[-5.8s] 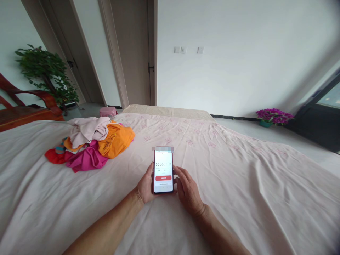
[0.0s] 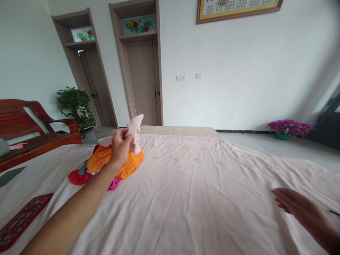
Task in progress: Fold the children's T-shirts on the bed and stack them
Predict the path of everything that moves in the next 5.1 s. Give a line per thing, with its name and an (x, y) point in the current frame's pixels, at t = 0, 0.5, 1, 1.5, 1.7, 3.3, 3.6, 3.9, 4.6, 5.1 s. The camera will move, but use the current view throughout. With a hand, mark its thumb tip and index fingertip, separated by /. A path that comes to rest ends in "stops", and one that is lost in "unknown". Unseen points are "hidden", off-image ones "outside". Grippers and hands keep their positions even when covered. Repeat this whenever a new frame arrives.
pale pink butterfly T-shirt: (130, 135) (191, 203) (191, 194) (175, 206) (176, 213) (188, 175) (179, 181) (180, 180) (180, 186) (180, 182)
left hand: (132, 136)/(129, 132) (155, 179)/(157, 175) (152, 171)/(152, 170) (131, 185)/(136, 182) (126, 181)/(126, 181) unknown
right hand: (265, 187)/(260, 190) (211, 192)/(211, 185) (226, 175)/(218, 172) (226, 225)/(214, 218) (223, 237)/(217, 237) (249, 130)/(249, 122) (231, 163)/(230, 160) (224, 182)/(228, 178) (219, 164)/(220, 166) (206, 148)/(207, 150)

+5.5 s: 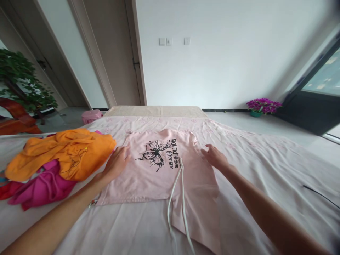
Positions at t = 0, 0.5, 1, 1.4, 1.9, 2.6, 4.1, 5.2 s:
left hand: (130, 155)/(131, 147) (127, 180)/(129, 170) (147, 145)/(144, 140) (140, 148)/(137, 142) (125, 168)/(126, 158) (98, 206)/(105, 202) (107, 189)/(119, 188) (139, 188)/(144, 171)
right hand: (203, 149)/(206, 145) (208, 158)/(207, 156) (176, 140)/(178, 135) (179, 142)/(184, 135) (207, 158)/(206, 150) (218, 237)/(212, 238) (216, 173)/(208, 171) (191, 134)/(193, 132)

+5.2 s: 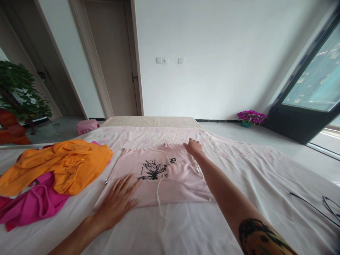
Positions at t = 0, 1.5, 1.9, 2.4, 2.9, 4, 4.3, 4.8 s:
pale pink butterfly T-shirt: (158, 176) (158, 182) (159, 183) (158, 182) (157, 183) (155, 183) stops
left hand: (135, 201)/(141, 182) (122, 161)/(125, 158) (119, 167)/(125, 162) (118, 165)/(121, 164) (119, 168)/(124, 168) (131, 178)/(132, 167) (114, 170)/(116, 170) (120, 169)/(112, 175)
right hand: (186, 145)/(188, 142) (191, 173)/(186, 171) (204, 170)/(197, 170) (194, 153)/(192, 150) (182, 172)/(180, 174) (177, 175)/(176, 161) (179, 179)/(176, 167) (170, 186)/(169, 172)

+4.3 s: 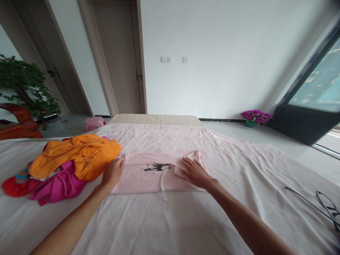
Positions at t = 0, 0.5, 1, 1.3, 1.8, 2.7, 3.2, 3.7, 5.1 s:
pale pink butterfly T-shirt: (159, 174) (160, 173) (165, 174) (169, 173) (183, 176) (178, 173) (182, 173) (197, 169) hidden
left hand: (124, 161)/(126, 162) (129, 161)/(122, 166) (131, 160)/(128, 161) (140, 151)/(139, 148) (175, 156)/(173, 153) (157, 174)/(156, 164) (164, 165)/(162, 159) (189, 164)/(191, 160) (158, 174)/(160, 167)
right hand: (182, 170)/(179, 161) (174, 176)/(173, 164) (174, 176)/(173, 164) (175, 176)/(174, 164) (186, 166)/(181, 162) (173, 163)/(173, 154) (178, 156)/(173, 157) (193, 159)/(191, 157) unknown

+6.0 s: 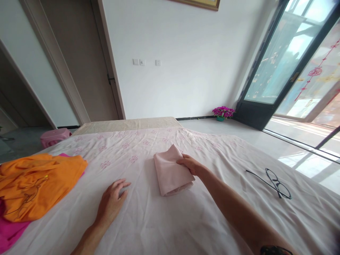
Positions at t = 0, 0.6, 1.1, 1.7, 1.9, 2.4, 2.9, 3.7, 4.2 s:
pale pink butterfly T-shirt: (173, 171) (186, 147) stops
orange T-shirt: (38, 182) (38, 182) (38, 182) (38, 182) (38, 182) (38, 182) outside (120, 187) (121, 197)
left hand: (125, 190)/(129, 184) (125, 189)/(130, 184) (125, 190)/(129, 184) (125, 189)/(130, 182) (124, 190)/(130, 182) (80, 181)/(86, 170) (6, 170)/(17, 165) (94, 193)/(98, 186) (57, 208)/(64, 206)
right hand: (177, 163)/(174, 158) (190, 149)/(194, 146) (188, 151)/(190, 150) (185, 147)/(185, 144) (175, 147)/(176, 141) (156, 168)/(156, 160) (153, 176)/(153, 168) (151, 181)/(149, 171) (166, 169)/(165, 173)

